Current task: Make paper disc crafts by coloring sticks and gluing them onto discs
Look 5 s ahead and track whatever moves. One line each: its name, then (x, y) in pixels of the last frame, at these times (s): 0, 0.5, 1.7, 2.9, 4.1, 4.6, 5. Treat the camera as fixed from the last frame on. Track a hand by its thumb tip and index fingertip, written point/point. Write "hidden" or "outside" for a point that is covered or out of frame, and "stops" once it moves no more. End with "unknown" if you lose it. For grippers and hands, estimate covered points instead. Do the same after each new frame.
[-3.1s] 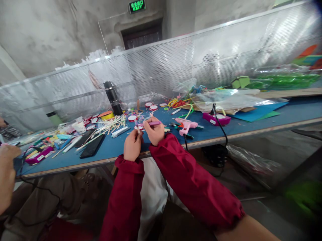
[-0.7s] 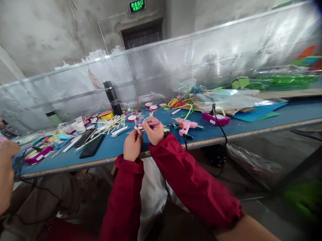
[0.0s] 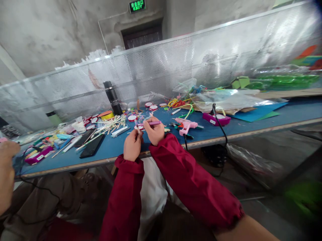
right hand: (144, 120)/(145, 126) (144, 121)/(145, 126) (144, 121)/(145, 126) (144, 120)/(146, 125) (145, 120)/(146, 126) (147, 119)/(145, 118) (157, 122)/(152, 112)

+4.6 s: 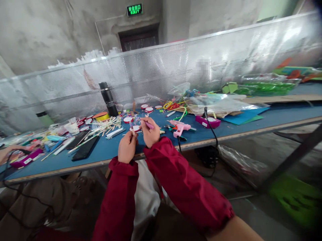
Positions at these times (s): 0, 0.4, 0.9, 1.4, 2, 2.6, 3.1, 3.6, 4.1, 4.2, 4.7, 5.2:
pink-purple marker: (149, 125) (150, 123) (154, 134) (154, 135) (151, 134) (151, 134) (151, 134) (151, 134) hidden hidden hidden hidden
pink hot glue gun: (181, 127) (181, 127) (181, 127) (181, 127) (181, 127) (178, 127) (179, 122) (182, 116) (154, 131) (155, 132) (159, 131) (156, 133)
right hand: (143, 121)/(140, 120) (152, 124)/(147, 114) (156, 129)/(149, 125) (154, 130)/(152, 127) (188, 120)/(186, 118) (171, 130)/(184, 125) (180, 128)/(188, 118) (170, 128)/(175, 126) (154, 140)/(154, 141) (154, 142)/(155, 142) (160, 136)/(156, 140) (157, 138)/(153, 145)

